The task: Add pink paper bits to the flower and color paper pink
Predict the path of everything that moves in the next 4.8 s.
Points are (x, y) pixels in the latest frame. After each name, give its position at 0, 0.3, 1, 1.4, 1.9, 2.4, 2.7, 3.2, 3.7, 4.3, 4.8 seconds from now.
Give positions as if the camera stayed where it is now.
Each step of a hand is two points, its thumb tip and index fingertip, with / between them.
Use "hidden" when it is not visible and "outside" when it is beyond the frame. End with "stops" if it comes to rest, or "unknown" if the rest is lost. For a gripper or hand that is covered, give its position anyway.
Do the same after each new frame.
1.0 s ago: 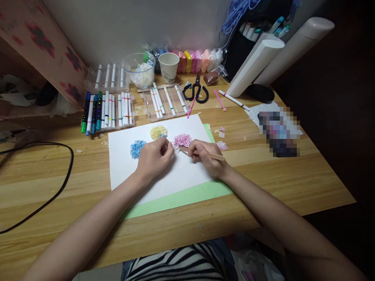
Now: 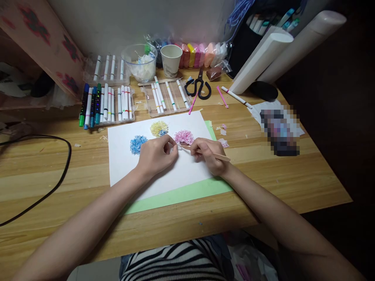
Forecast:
wooden craft stick: (206, 153) (206, 154) (203, 152) (200, 140) (203, 140) (197, 144) (197, 142) (270, 114) (238, 132) (204, 147) (199, 149)
small pink paper bit: (223, 132) (223, 132) (223, 132) (223, 132) (223, 132) (223, 132) (223, 132) (223, 132) (226, 131) (186, 144) (183, 145)
left hand: (174, 147)/(173, 149) (174, 147)/(173, 148) (175, 146)/(173, 147) (173, 143)/(170, 148) (171, 143)/(167, 149) (171, 143)/(167, 150) (171, 144)/(167, 151) (173, 144)/(166, 153) (175, 144)/(168, 153) (180, 146)/(179, 148) (180, 142)/(179, 143)
right hand: (199, 142)/(194, 157) (200, 144)/(195, 159) (197, 142)/(192, 157) (196, 126)/(190, 145) (198, 125)/(193, 147) (189, 132)/(188, 151) (189, 129)/(187, 149) (256, 102)/(243, 109) (229, 135)/(231, 136) (193, 146)/(194, 151) (188, 150)/(188, 153)

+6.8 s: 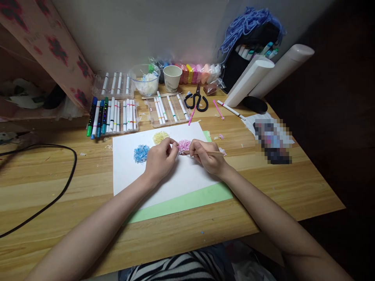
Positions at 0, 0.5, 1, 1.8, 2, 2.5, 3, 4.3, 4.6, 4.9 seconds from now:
wooden craft stick: (202, 153) (243, 134) (242, 131) (224, 140) (223, 139) (221, 141) (213, 140) (210, 154) (210, 158) (207, 159)
small pink paper bit: (221, 137) (221, 137) (226, 133) (207, 143) (207, 141) (206, 139) (204, 138) (184, 156) (183, 155) (182, 154)
left hand: (175, 145)/(177, 148) (178, 147)/(179, 151) (178, 148)/(179, 151) (179, 148)/(180, 151) (179, 149)/(181, 151) (179, 148)/(181, 151) (176, 146)/(178, 149) (181, 157)/(179, 160) (180, 156)/(177, 159) (179, 154)/(177, 157)
right hand: (194, 143)/(192, 158) (230, 129)/(231, 135) (229, 133)/(234, 132) (208, 142)/(215, 142) (208, 142)/(215, 142) (208, 141)/(215, 143) (208, 142)/(211, 144) (205, 144)/(200, 158) (198, 149)/(196, 161) (195, 151)/(193, 161)

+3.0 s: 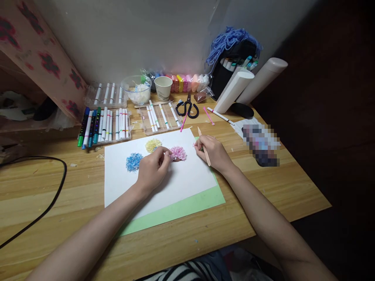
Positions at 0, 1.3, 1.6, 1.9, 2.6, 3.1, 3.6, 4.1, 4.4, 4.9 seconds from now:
wooden craft stick: (204, 147) (199, 161) (200, 165) (197, 165) (193, 166) (193, 169) (192, 168) (222, 157) (230, 144) (220, 152)
small pink paper bit: (195, 145) (176, 163) (175, 162) (174, 161) hidden hidden hidden hidden hidden hidden
larger pink paper bit: (210, 153) (210, 153) (210, 153) (210, 153) (210, 153) (210, 153) (210, 153) (210, 152) (210, 151) (198, 157)
left hand: (168, 154)/(170, 157) (173, 164)/(172, 167) (172, 164)/(170, 167) (171, 162)/(169, 165) (165, 158)/(165, 162) (165, 158)/(165, 164) (164, 158)/(165, 164) (164, 157)/(166, 164) (170, 161)/(171, 166) (175, 162)/(176, 164)
right hand: (199, 148)/(201, 151) (195, 151)/(191, 164) (188, 156)/(187, 168) (186, 158)/(184, 168) (182, 158)/(182, 168) (182, 159)/(182, 170) (181, 158)/(183, 170) (213, 143)/(206, 156) (215, 144)/(218, 148) (200, 158)/(211, 156)

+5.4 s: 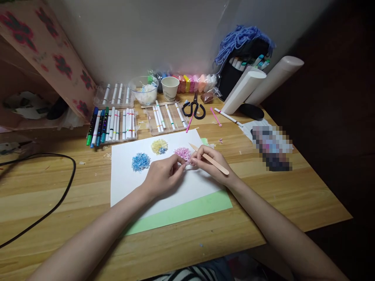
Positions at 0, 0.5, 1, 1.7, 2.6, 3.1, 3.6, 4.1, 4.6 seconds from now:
wooden craft stick: (209, 158) (211, 163) (207, 167) (202, 167) (202, 165) (200, 164) (245, 141) (227, 145) (212, 157)
larger pink paper bit: (187, 164) (182, 162) (181, 162) (178, 161) hidden hidden hidden hidden hidden
small pink paper bit: (212, 145) (212, 145) (212, 145) (212, 145) (212, 145) (212, 145) (212, 145) (212, 146) (190, 163)
left hand: (183, 166)/(182, 167) (180, 162)/(175, 166) (179, 163)/(174, 166) (174, 157)/(174, 162) (173, 157)/(172, 163) (173, 157)/(173, 164) (173, 157)/(173, 164) (172, 156)/(173, 162) (184, 165)/(185, 163)
right hand: (193, 160)/(199, 162) (204, 153)/(198, 166) (197, 157)/(193, 168) (192, 160)/(189, 169) (193, 155)/(190, 168) (190, 154)/(187, 167) (235, 130)/(224, 136) (216, 147)/(224, 152) (193, 164)/(205, 162)

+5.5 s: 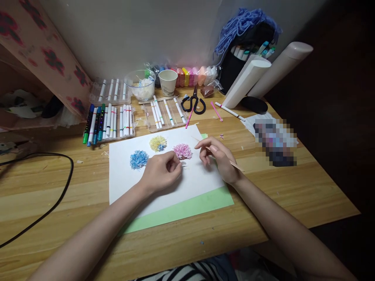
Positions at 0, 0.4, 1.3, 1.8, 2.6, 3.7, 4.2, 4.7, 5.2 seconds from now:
wooden craft stick: (218, 154) (208, 162) (204, 164) (203, 160) (203, 162) (198, 157) (197, 153) (203, 151) (197, 153)
left hand: (180, 165)/(177, 169) (178, 162)/(175, 166) (177, 162)/(174, 165) (174, 158)/(171, 163) (173, 157)/(170, 164) (174, 158)/(171, 164) (180, 162)/(174, 163) (178, 161)/(175, 162) (175, 158)/(173, 162)
right hand: (211, 144)/(197, 149) (198, 154)/(195, 167) (194, 156)/(191, 168) (193, 150)/(191, 164) (195, 149)/(192, 164) (187, 144)/(188, 162) (189, 140)/(187, 158) (195, 134)/(192, 155) (188, 140)/(187, 157)

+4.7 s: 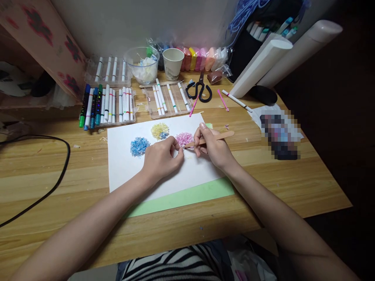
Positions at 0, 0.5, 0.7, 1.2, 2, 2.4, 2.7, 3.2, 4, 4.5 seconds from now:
wooden craft stick: (209, 139) (202, 141) (204, 141) (204, 144) (242, 131) (244, 121) (238, 119) (248, 119) (220, 92) (158, 36)
left hand: (180, 149)/(177, 150) (178, 146)/(175, 151) (177, 146)/(174, 151) (176, 146)/(173, 152) (185, 156)/(184, 157) (187, 155)/(186, 156) (176, 114)/(173, 118) (211, 124)/(212, 127) (158, 31)/(162, 31) (108, 52)/(121, 53)
right hand: (202, 121)/(196, 143) (194, 127)/(191, 145) (195, 126)/(192, 146) (197, 128)/(195, 149) (229, 117)/(220, 128) (232, 114)/(222, 121) (222, 121)/(220, 123) (233, 124)/(242, 125) (209, 96)/(214, 98) (155, 53)/(152, 46)

